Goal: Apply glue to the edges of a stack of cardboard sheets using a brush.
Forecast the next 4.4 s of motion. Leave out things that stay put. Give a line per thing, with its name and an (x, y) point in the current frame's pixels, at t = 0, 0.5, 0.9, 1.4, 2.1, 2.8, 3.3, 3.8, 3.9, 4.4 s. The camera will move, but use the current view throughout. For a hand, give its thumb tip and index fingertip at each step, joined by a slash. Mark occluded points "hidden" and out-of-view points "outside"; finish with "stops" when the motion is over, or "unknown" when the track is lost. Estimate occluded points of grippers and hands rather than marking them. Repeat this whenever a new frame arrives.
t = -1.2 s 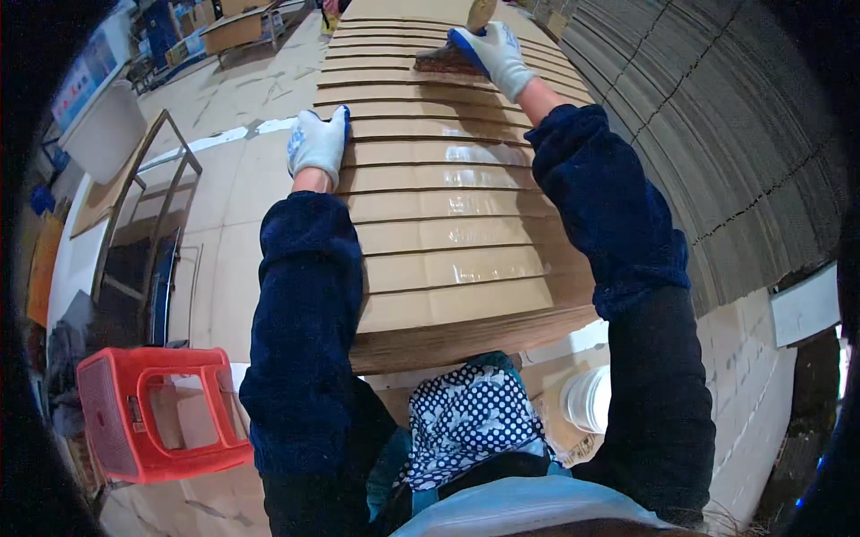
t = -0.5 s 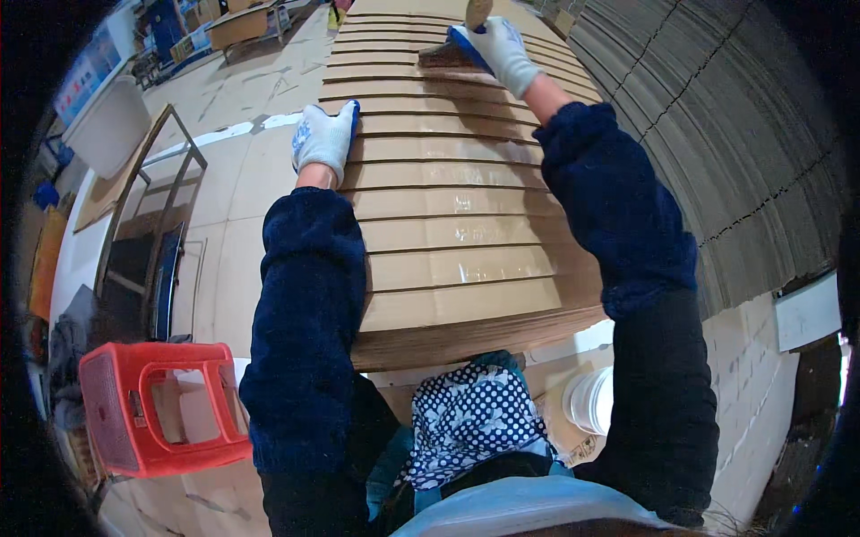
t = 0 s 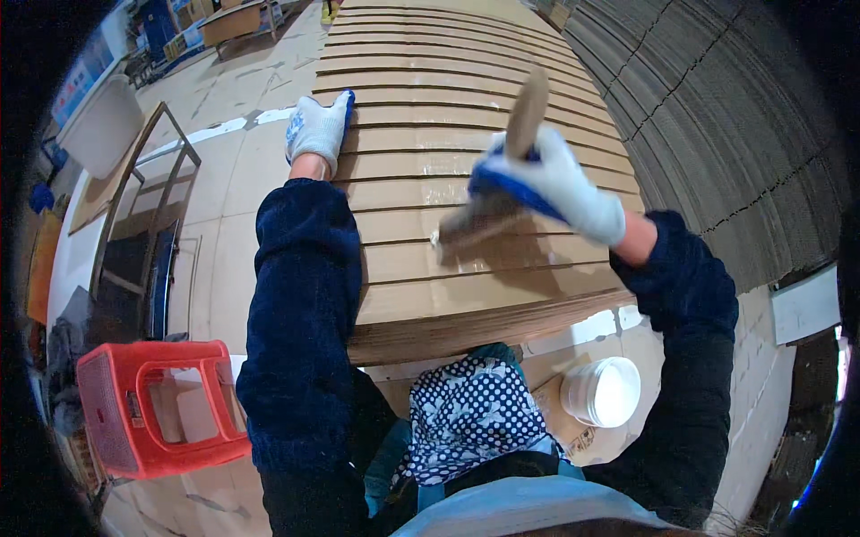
wide wooden-handled glue brush: (500, 188) (465, 79) (531, 81) (549, 173) (589, 181) (550, 52) (579, 169) (559, 88) (573, 137) (517, 55)
left hand: (347, 96)/(315, 114) (348, 96)/(314, 112) (346, 95)/(313, 111) (335, 97)/(304, 116) (332, 94)/(302, 105) (331, 102)/(301, 115) (325, 99)/(305, 114) (330, 98)/(306, 115) (334, 96)/(308, 113) (345, 96)/(314, 111)
right hand: (482, 158)/(484, 152) (454, 61)/(466, 58) (523, 65)/(521, 70) (541, 124)/(541, 130) (598, 146)/(585, 148) (554, 50)/(546, 46) (571, 129)/(568, 138) (562, 67)/(558, 72) (576, 106)/(573, 110) (518, 31)/(516, 36)

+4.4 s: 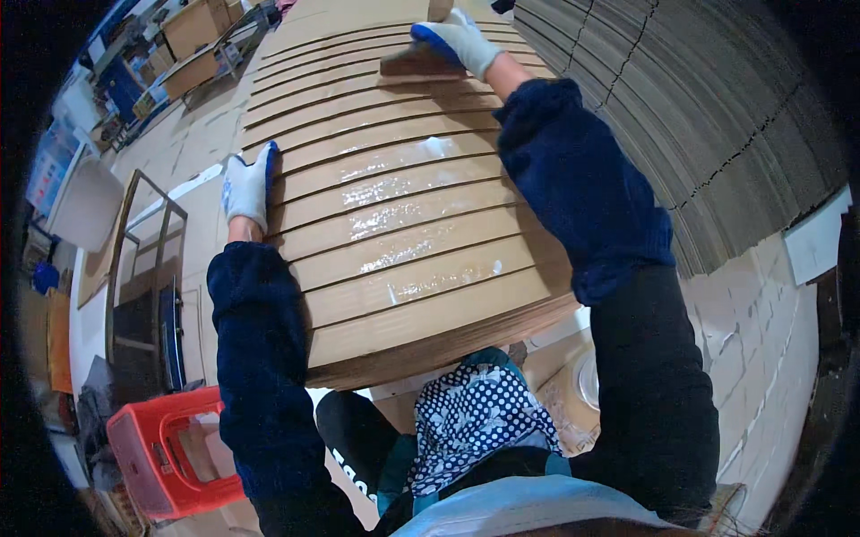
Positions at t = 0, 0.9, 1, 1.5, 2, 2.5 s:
wide wooden-handled glue brush: (429, 50) (457, 111) (467, 81) (397, 67) (370, 130) (357, 100)
right hand: (422, 24)/(423, 31) (449, 80)/(458, 91) (450, 70)/(457, 84) (378, 53)/(388, 57) (350, 99)/(365, 96) (340, 80)/(370, 69)

